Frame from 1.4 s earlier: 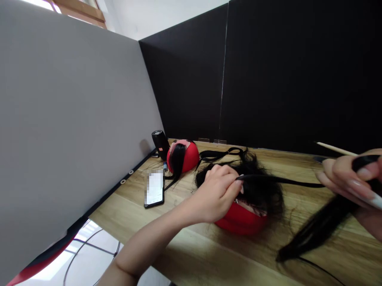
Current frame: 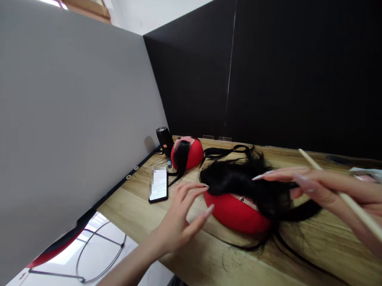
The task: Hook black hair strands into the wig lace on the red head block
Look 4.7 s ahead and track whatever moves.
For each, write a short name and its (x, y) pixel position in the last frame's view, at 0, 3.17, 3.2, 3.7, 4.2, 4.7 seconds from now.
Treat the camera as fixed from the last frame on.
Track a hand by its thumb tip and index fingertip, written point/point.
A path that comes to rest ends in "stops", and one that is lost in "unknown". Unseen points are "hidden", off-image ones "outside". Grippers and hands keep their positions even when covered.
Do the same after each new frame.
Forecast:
wooden-handled hook needle: (345, 199) (372, 151) (372, 151) outside outside (378, 167)
bundle of long black hair strands: (301, 212) (335, 220) (335, 220) (321, 222) (316, 221) (315, 220)
left hand: (206, 211)/(207, 190) (188, 185)/(183, 170) (181, 186)/(175, 170) (165, 201)/(163, 190) (164, 200)/(162, 188) (167, 199)/(158, 183)

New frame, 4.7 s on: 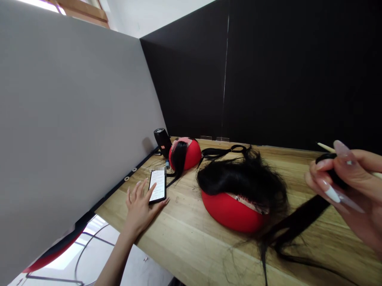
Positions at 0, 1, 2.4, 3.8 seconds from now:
wooden-handled hook needle: (358, 164) (323, 152) (362, 169) hidden
bundle of long black hair strands: (303, 217) (297, 217) (303, 216) (265, 242)
left hand: (164, 200)/(156, 185) (163, 203)/(156, 189) (159, 203)/(158, 201) (308, 216)/(287, 185)
right hand: (330, 156)/(318, 165) (320, 155)/(310, 165) (326, 156)/(315, 167) unknown

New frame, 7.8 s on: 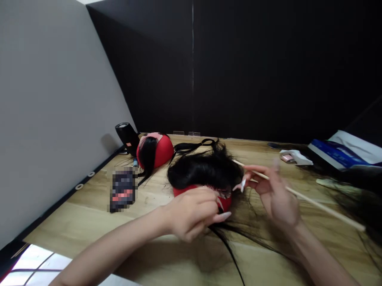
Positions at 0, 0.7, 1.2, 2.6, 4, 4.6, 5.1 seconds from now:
wooden-handled hook needle: (298, 195) (252, 204) (288, 203) (286, 222) (290, 220) (292, 221) (295, 211)
bundle of long black hair strands: (216, 229) (205, 222) (211, 231) (212, 226) (219, 233) (219, 234) (220, 237)
left hand: (223, 223)/(208, 228) (212, 186)/(205, 194) (209, 220)/(196, 223) (208, 220)/(191, 218) (215, 227)/(202, 229) (215, 232)/(201, 232) (219, 244)/(203, 239)
right hand: (274, 165)/(245, 168) (235, 181)/(227, 176) (259, 171)/(247, 177) (242, 202)/(233, 209) (245, 200)/(235, 205) (249, 203)/(240, 207) (256, 195)/(247, 196)

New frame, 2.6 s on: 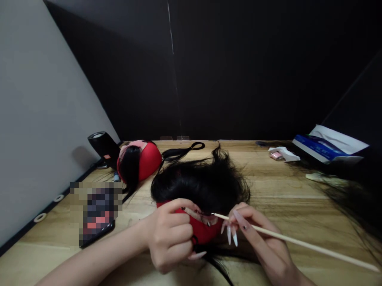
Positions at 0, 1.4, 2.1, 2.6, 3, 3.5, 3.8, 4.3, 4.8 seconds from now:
wooden-handled hook needle: (295, 241) (300, 240) (303, 242) (306, 228) (341, 201) (260, 259) (269, 225) (304, 239) (239, 251)
bundle of long black hair strands: (209, 256) (218, 262) (218, 263) (220, 267) (221, 266) (221, 272) (221, 265) stops
left hand: (203, 250)/(182, 246) (213, 255)/(197, 257) (213, 262)/(196, 262) (219, 281)/(200, 271) outside outside outside outside outside
right hand: (241, 218)/(231, 229) (245, 216)/(234, 224) (250, 219)/(239, 227) (256, 208)/(246, 213) (295, 170)/(287, 170) (230, 223)/(212, 221) (235, 189)/(222, 186) (266, 190)/(264, 183) (227, 221)/(210, 211)

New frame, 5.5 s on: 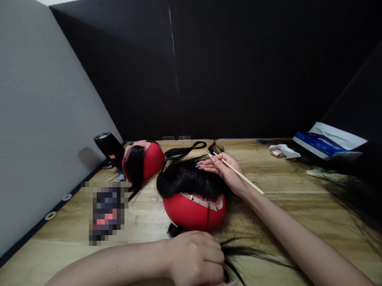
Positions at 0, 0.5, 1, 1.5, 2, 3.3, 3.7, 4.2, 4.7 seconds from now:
wooden-handled hook needle: (238, 173) (247, 160) (309, 173) (274, 206) (279, 219) (281, 221) (279, 218) (271, 205) (272, 207)
bundle of long black hair strands: (226, 253) (226, 255) (227, 255) (227, 254) (225, 263) stops
left hand: outside/(206, 283) outside/(206, 285) outside/(210, 285) outside/(210, 283) (235, 275)/(214, 277) (232, 268)/(212, 274) stops
right hand: (210, 156)/(211, 161) (240, 155)/(242, 151) (279, 156)/(248, 169) (232, 199)/(226, 208) (231, 205)/(225, 215) (229, 206)/(225, 209) (227, 206)/(225, 210) (230, 199)/(226, 204) (230, 201)/(225, 207)

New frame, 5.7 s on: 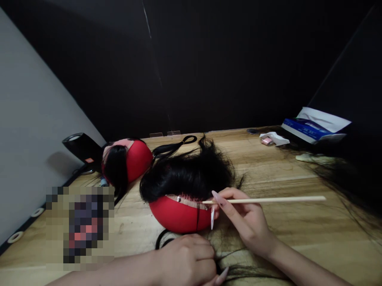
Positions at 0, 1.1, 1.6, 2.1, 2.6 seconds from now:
wooden-handled hook needle: (264, 200) (249, 190) (253, 190) (251, 188) (247, 185)
bundle of long black hair strands: (218, 268) outside outside (184, 283) (208, 264)
left hand: (223, 279)/(203, 285) outside (61, 240)/(91, 260) (149, 211)/(166, 242) (198, 223)/(206, 230)
right hand: (219, 199)/(213, 206) (216, 193)/(212, 203) (217, 193)/(214, 205) (216, 191)/(213, 205) (217, 188)/(216, 206)

